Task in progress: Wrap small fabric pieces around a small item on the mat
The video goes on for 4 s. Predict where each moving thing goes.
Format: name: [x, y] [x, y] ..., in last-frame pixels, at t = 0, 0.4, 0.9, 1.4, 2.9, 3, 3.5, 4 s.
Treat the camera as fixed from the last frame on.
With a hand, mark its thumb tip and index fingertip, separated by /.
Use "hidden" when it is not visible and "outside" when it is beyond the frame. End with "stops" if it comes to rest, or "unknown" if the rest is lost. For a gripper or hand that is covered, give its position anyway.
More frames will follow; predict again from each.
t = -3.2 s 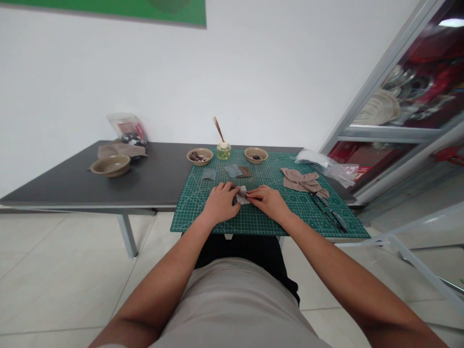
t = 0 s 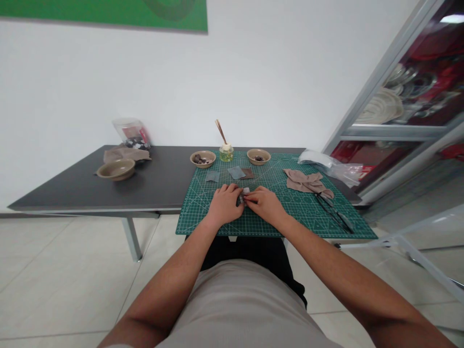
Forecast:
small grey fabric-like abrasive piece: [244, 194] [245, 192] [244, 195] [251, 190] [283, 184] [283, 184] [279, 183] [232, 184]
small dark brown item: [244, 197] [243, 196] [238, 192] [230, 186] stops
left hand: [242, 203]/[244, 190] [242, 200]/[245, 189] [237, 193]/[238, 189] [232, 189]/[233, 184] [231, 189]/[232, 188] [231, 189]/[233, 186] [232, 190]/[233, 188] [231, 188]/[230, 190]
right hand: [245, 200]/[240, 201] [245, 198]/[241, 199] [240, 202]/[246, 190] [251, 198]/[253, 185] [285, 186]/[285, 183] [285, 186]/[285, 183] [281, 186]/[281, 185] [238, 190]/[230, 182]

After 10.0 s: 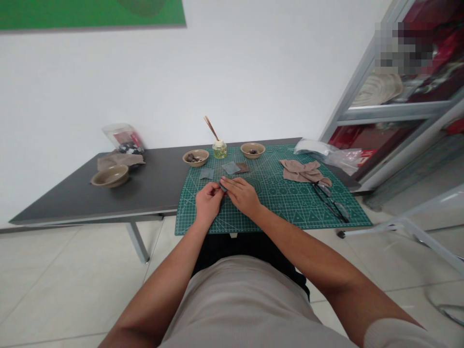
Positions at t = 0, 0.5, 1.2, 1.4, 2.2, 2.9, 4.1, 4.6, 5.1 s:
small grey fabric-like abrasive piece: [223, 187] [223, 186] [231, 177] [239, 178] [232, 184] [231, 185] stops
left hand: [222, 189]/[223, 192] [222, 190]/[223, 192] [222, 185]/[220, 186] [225, 185]/[220, 181] [224, 187]/[225, 181] [224, 188]/[226, 184] stops
right hand: [228, 189]/[217, 182] [228, 190]/[217, 183] [233, 182]/[227, 176] [236, 178]/[231, 175] [229, 184]/[224, 182] [229, 186]/[226, 185] [232, 188]/[228, 190] stops

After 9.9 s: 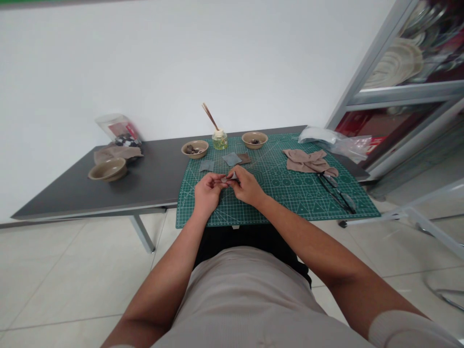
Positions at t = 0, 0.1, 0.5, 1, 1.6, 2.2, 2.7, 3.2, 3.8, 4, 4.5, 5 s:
small grey fabric-like abrasive piece: [232, 178] [232, 178] [231, 179] [232, 178] [231, 177] [234, 175] [240, 170] [233, 176] [233, 177] [234, 179] stops
small dark brown item: [223, 180] [224, 180] [223, 181] [224, 181] [223, 180] [222, 176] [219, 174] [223, 177] [225, 177] [229, 181] [240, 181] [237, 182]
left hand: [225, 184]/[224, 178] [225, 184]/[225, 178] [225, 185]/[225, 179] [226, 185]/[227, 179] [226, 184]/[225, 179] [223, 181]/[223, 175] [224, 179]/[222, 172] [228, 181]/[220, 176] [230, 181]/[226, 176] [229, 184]/[233, 177] [236, 189]/[240, 183] [236, 190]/[236, 183]
right hand: [229, 180]/[229, 181] [230, 180]/[229, 182] [230, 180]/[229, 181] [231, 180]/[229, 181] [230, 179]/[228, 179] [231, 177]/[230, 172] [237, 172]/[239, 160] [227, 181]/[230, 168] [233, 181]/[228, 173] [231, 181]/[230, 177] [240, 184]/[237, 181] [237, 186]/[233, 187]

